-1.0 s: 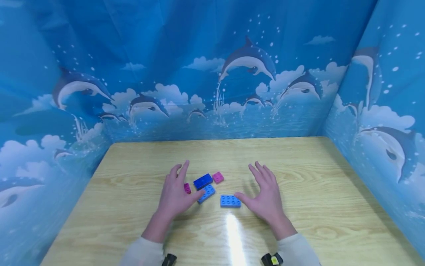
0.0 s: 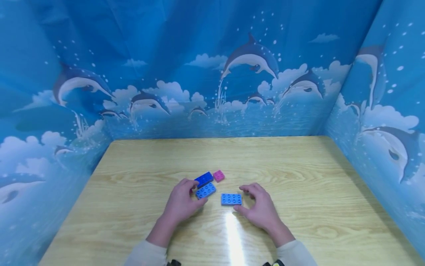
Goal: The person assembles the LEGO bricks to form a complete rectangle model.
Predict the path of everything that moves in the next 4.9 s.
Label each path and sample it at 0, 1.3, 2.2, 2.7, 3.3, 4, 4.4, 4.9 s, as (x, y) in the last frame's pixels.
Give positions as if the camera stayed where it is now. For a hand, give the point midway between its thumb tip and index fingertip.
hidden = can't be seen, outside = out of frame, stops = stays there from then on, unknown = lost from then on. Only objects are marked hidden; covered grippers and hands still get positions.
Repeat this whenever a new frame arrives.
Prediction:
light blue 2x4 LEGO brick: (206, 191) (206, 195) (209, 199) stops
left hand: (202, 192) (201, 198) (203, 201) (204, 201) (204, 198) (200, 184) stops

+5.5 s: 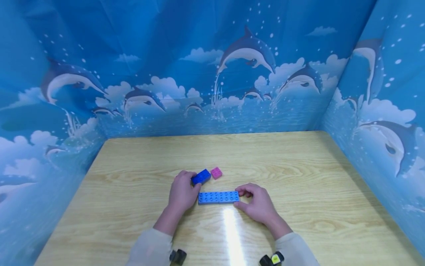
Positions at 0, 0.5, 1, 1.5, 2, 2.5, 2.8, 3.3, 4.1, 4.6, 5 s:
dark blue 2x4 LEGO brick: (201, 177) (208, 179) (214, 185) (217, 190) (218, 194) stops
left hand: (197, 179) (204, 180) (210, 186) (214, 191) (214, 194) stops
right hand: (235, 197) (235, 197) (235, 198) (235, 197) (235, 197) (234, 197) (234, 197) (234, 197) (225, 195) stops

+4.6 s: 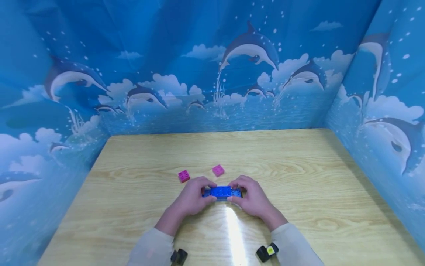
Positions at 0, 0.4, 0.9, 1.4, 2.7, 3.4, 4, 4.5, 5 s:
pink 2x2 LEGO brick: (218, 171) (218, 171) (218, 171) (218, 171) (218, 171) (217, 172) (221, 171) (227, 173) (232, 176)
left hand: (216, 193) (216, 193) (216, 194) (209, 197) stops
right hand: (227, 194) (227, 194) (227, 194) (226, 193) (219, 171) (217, 171) (220, 171) (226, 173) (232, 177)

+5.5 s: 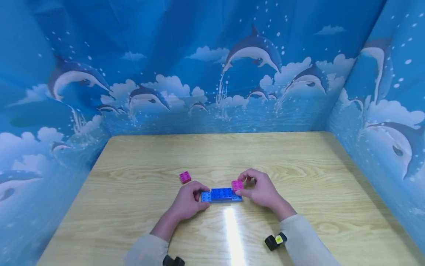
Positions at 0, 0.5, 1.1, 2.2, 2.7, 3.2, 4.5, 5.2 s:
magenta 2x2 LEGO brick: (185, 177) (185, 177) (185, 177) (185, 177) (185, 177) (185, 177) (192, 182) (202, 189)
left hand: (209, 198) (209, 198) (209, 198) (209, 198) (203, 193) (185, 178) (192, 184) (202, 191)

